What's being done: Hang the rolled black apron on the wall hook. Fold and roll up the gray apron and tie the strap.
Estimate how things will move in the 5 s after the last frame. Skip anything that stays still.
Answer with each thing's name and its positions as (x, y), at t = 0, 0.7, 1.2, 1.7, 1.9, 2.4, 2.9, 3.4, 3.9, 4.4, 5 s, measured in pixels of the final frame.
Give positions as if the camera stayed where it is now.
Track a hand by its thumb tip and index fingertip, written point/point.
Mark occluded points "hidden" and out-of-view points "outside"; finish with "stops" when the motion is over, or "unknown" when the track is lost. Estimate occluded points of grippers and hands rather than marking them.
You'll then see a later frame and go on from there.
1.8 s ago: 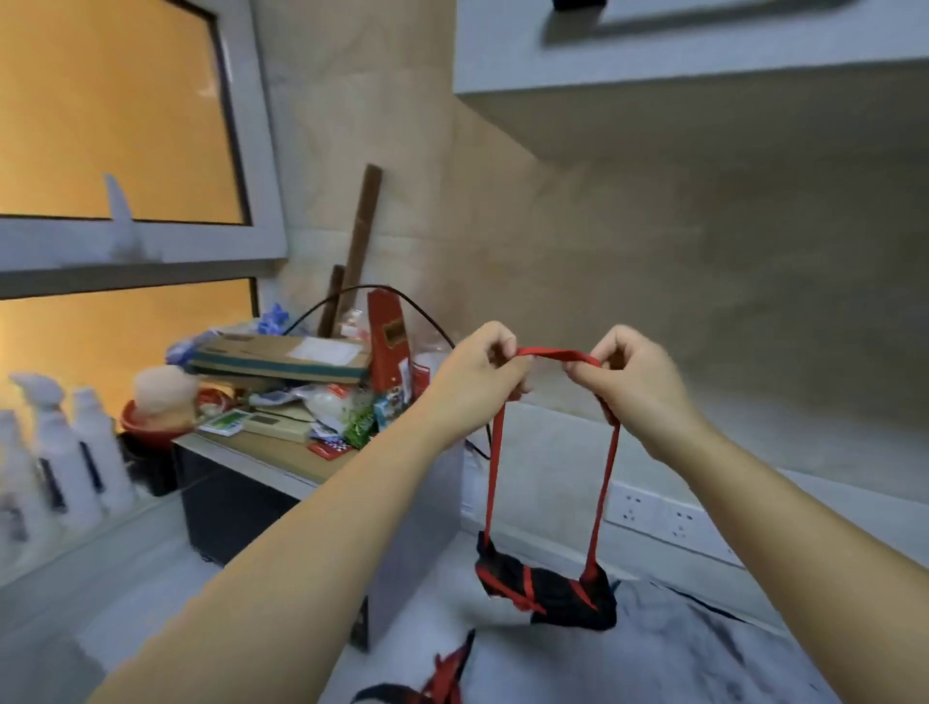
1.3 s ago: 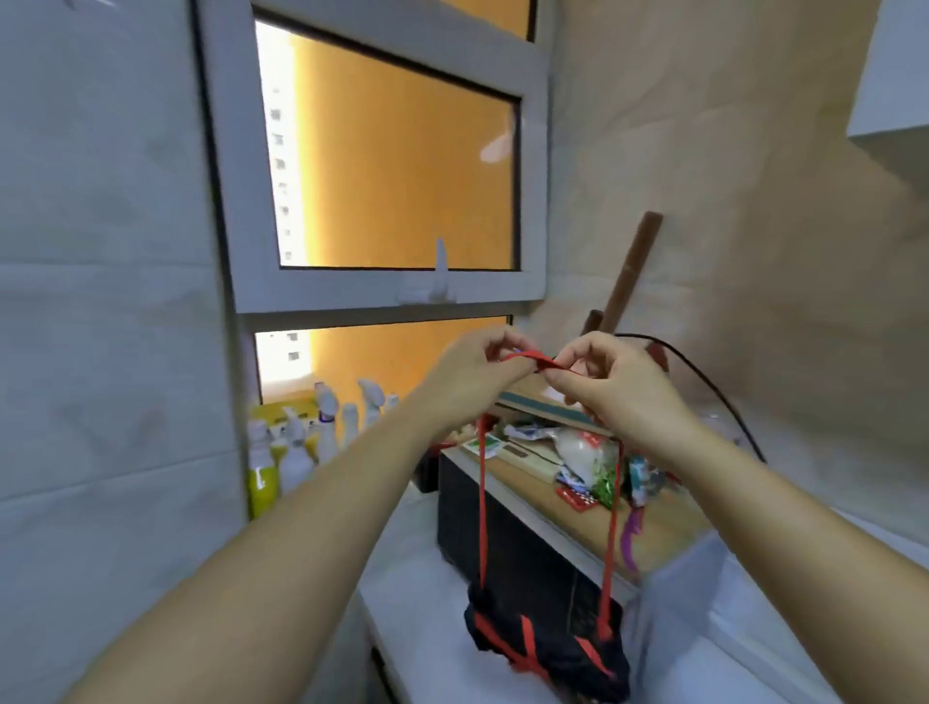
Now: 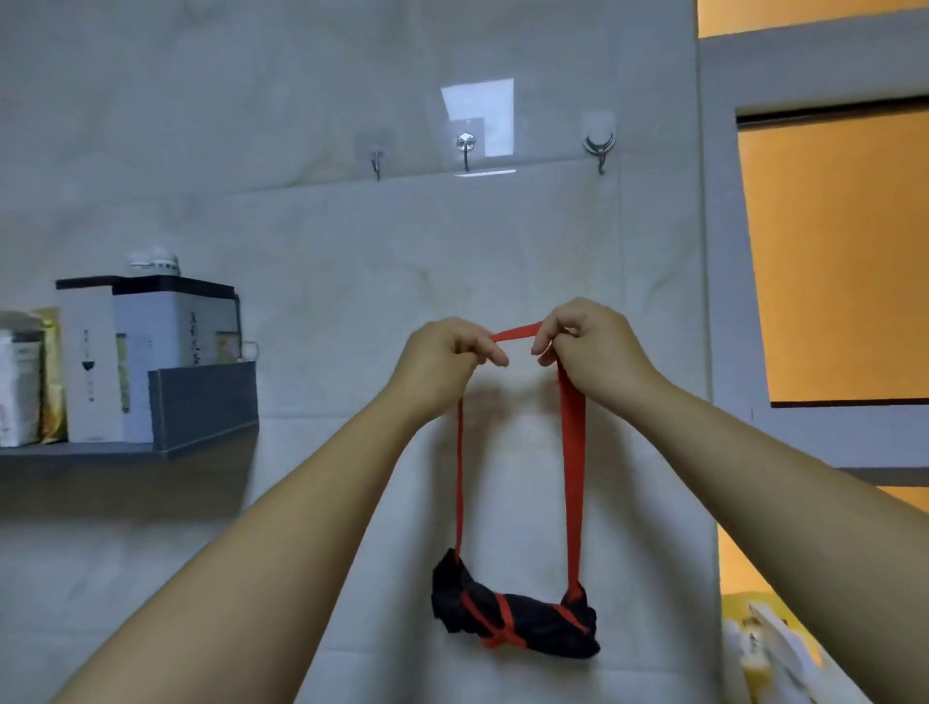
rolled black apron with red strap: (515, 618) (386, 460) (376, 401) (375, 419) (371, 430) (371, 430) hidden hidden hidden hidden hidden
left hand: (464, 361)/(504, 364) (353, 226)/(378, 191) (349, 195)/(371, 182) (378, 240)/(382, 217) (445, 292)/(445, 252) (695, 497)/(680, 431) outside unknown
right hand: (574, 341)/(541, 355) (438, 215)/(407, 187) (413, 174)/(400, 161) (410, 239)/(403, 218) (480, 299)/(483, 258) (742, 500)/(762, 434) outside unknown

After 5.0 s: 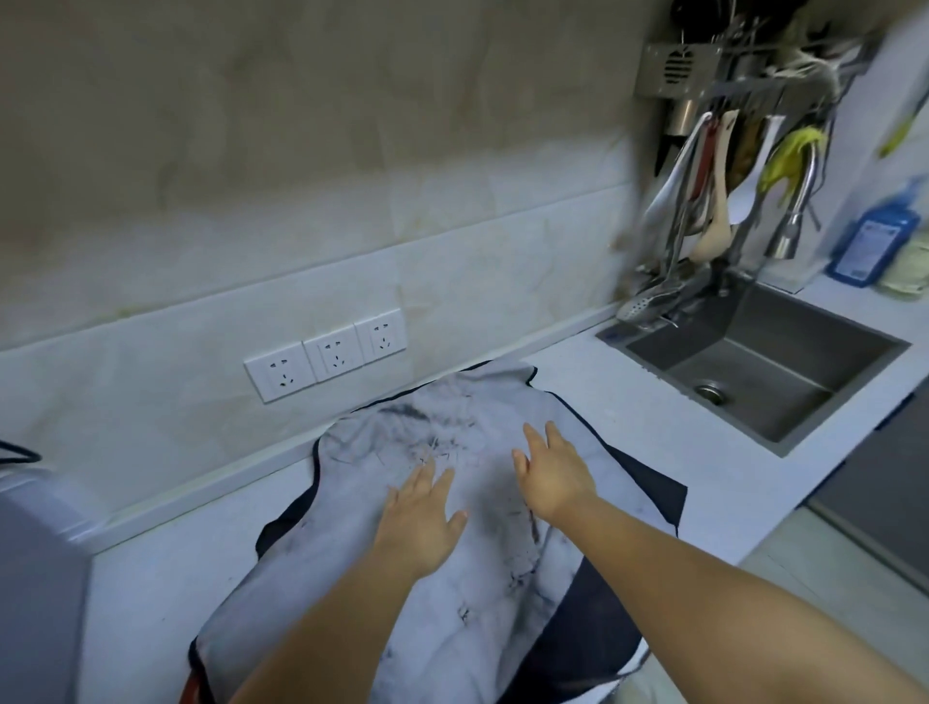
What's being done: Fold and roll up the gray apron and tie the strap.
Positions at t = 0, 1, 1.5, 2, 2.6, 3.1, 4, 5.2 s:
gray and black apron with red straps: (472, 508) (463, 509) (457, 487) (455, 491) (459, 483) (447, 496) (456, 512) (528, 567)
left hand: (465, 504)/(448, 459) (566, 522)/(559, 535) (508, 489)/(514, 489) (552, 501)/(524, 483) (493, 476)/(498, 491) (494, 460)/(490, 454) (500, 527)/(473, 505) (433, 566)/(430, 549)
right hand: (517, 450)/(527, 422) (610, 477)/(621, 481) (618, 456)/(627, 461) (599, 425)/(592, 420) (620, 404)/(625, 427) (553, 506)/(536, 483) (541, 532)/(524, 499) (601, 584)/(619, 580)

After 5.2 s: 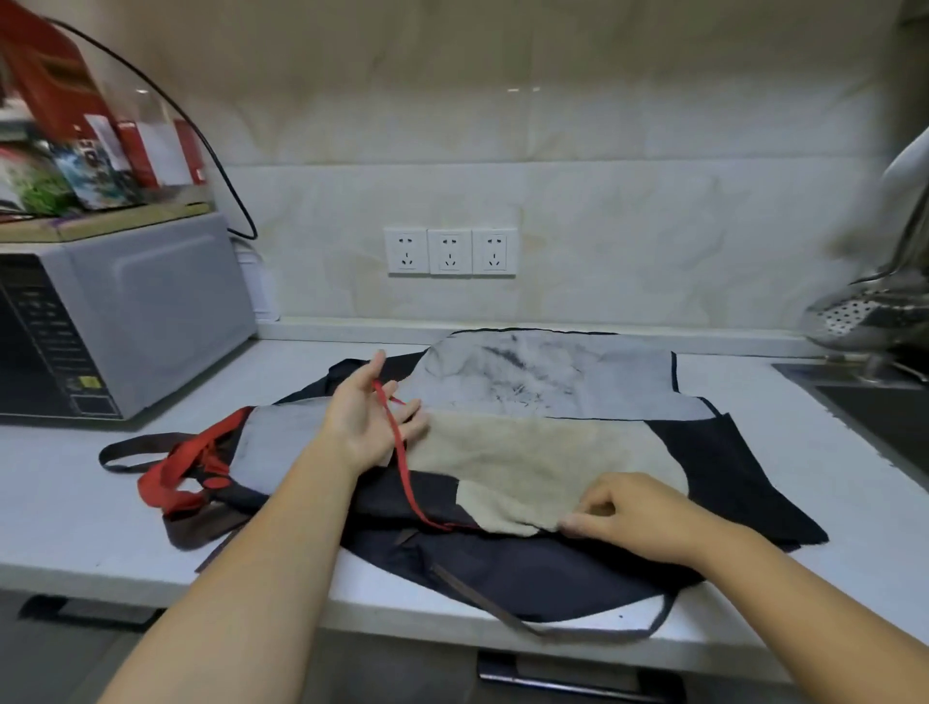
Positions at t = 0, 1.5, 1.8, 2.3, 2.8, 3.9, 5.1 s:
gray and black apron with red straps: (479, 428) (476, 435) (485, 435) (494, 436) (492, 440) (469, 446) (455, 446)
left hand: (393, 365)/(406, 367) (425, 463)/(395, 438) (410, 450)/(373, 469) (408, 461)/(376, 477) (402, 457)/(374, 481) (550, 443)/(541, 417) (558, 425)/(551, 404)
right hand: (562, 517)/(594, 539) (570, 431)/(577, 413) (692, 446)/(714, 433) (770, 471)/(790, 471) (793, 477)/(804, 477) (572, 424)/(570, 413) (511, 344)/(510, 338)

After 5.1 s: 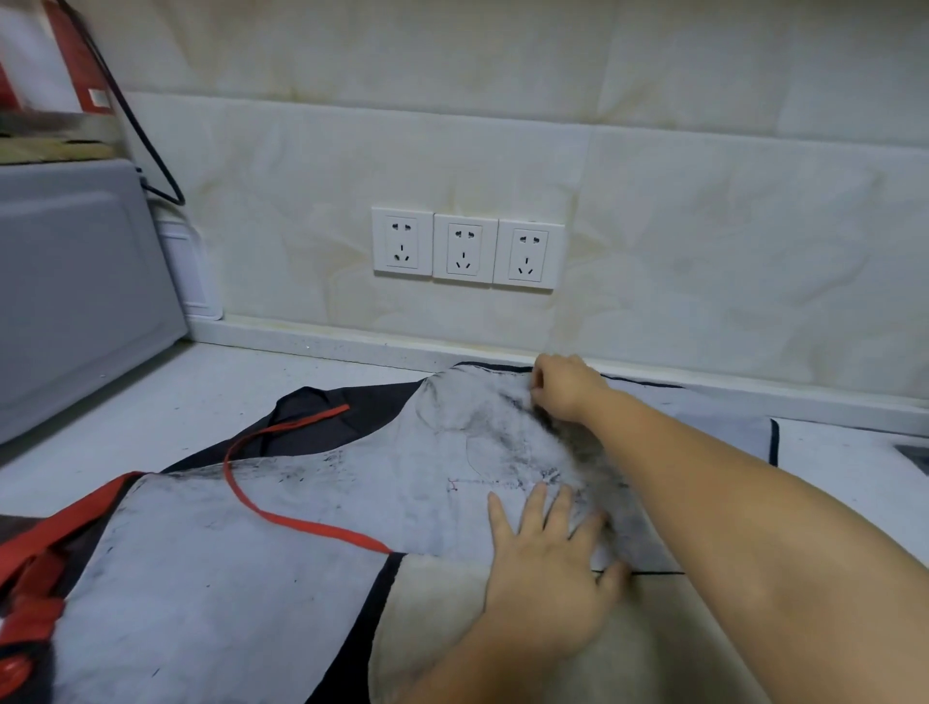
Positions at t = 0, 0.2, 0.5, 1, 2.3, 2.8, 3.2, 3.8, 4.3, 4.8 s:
gray and black apron with red straps: (450, 544) (450, 544) (453, 552) (464, 599) (505, 640) (488, 606) (469, 608) (514, 615) (511, 639) (539, 677)
left hand: (621, 552)/(603, 501) (621, 550)/(602, 503) (619, 551)/(600, 505) (609, 619)/(606, 580) (475, 535)/(469, 480) (452, 487)/(449, 457) (631, 535)/(603, 490) (520, 490)/(528, 428) (457, 529)/(479, 523) (597, 599)/(577, 534)
right hand: (540, 387)/(538, 376) (533, 398)/(535, 360) (548, 362)/(554, 356) (638, 625)/(644, 613) (565, 549)/(552, 511) (614, 513)/(619, 486) (701, 513)/(711, 490) (682, 514)/(641, 448) (781, 540)/(749, 527) (781, 614)/(770, 625)

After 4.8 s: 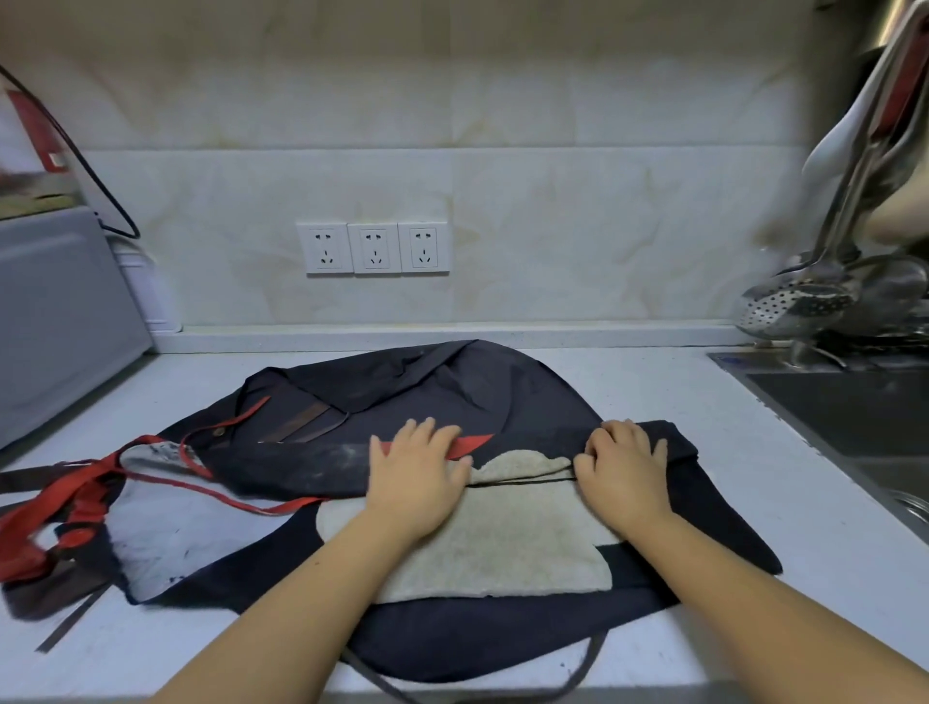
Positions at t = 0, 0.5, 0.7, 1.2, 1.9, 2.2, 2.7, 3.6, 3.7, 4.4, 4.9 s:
gray and black apron with red straps: (443, 515) (405, 510) (397, 511) (399, 505) (391, 513) (373, 523) (397, 481) (394, 478) (387, 480) (401, 480) (390, 483)
left hand: (470, 456)/(461, 425) (495, 468)/(496, 438) (495, 468)/(496, 440) (328, 469)/(312, 440) (373, 566)/(384, 503) (325, 598)/(376, 533) (316, 452)/(319, 464) (453, 475)/(455, 447) (487, 468)/(483, 439) (487, 456)/(493, 421) (335, 491)/(321, 465)
right hand: (587, 450)/(588, 462) (581, 443)/(616, 420) (583, 435)/(613, 421) (434, 460)/(441, 430) (412, 476)/(405, 463) (419, 606)/(399, 525) (490, 453)/(497, 454) (539, 462)/(565, 429) (541, 462)/(567, 431) (554, 429)/(564, 411) (384, 476)/(399, 439)

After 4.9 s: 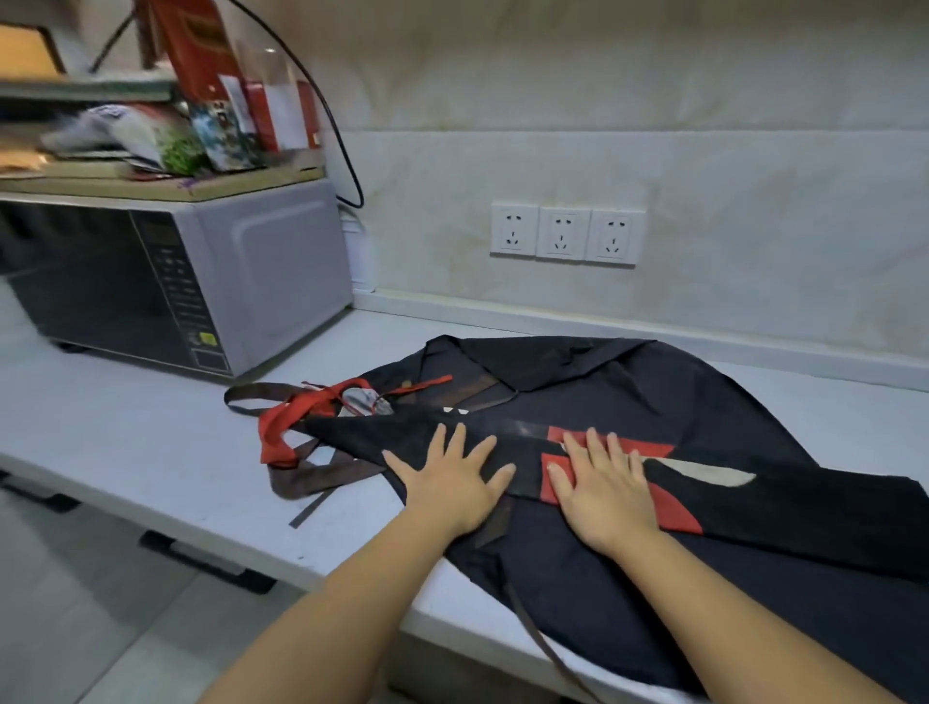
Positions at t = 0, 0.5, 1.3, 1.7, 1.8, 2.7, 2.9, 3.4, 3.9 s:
left hand: (509, 462)/(492, 434) (416, 437)/(387, 410) (803, 525)/(816, 504) (890, 519)/(879, 504) (898, 514)/(879, 498) (875, 488)/(869, 489) (875, 486)/(864, 479) (878, 485)/(864, 488) (851, 493)/(860, 488)
right hand: (555, 460)/(569, 427) (553, 458)/(566, 426) (903, 514)/(902, 487) (911, 512)/outside (915, 516)/outside (916, 526)/(919, 527) (918, 530)/outside (892, 516)/(873, 496) (912, 527)/(894, 523)

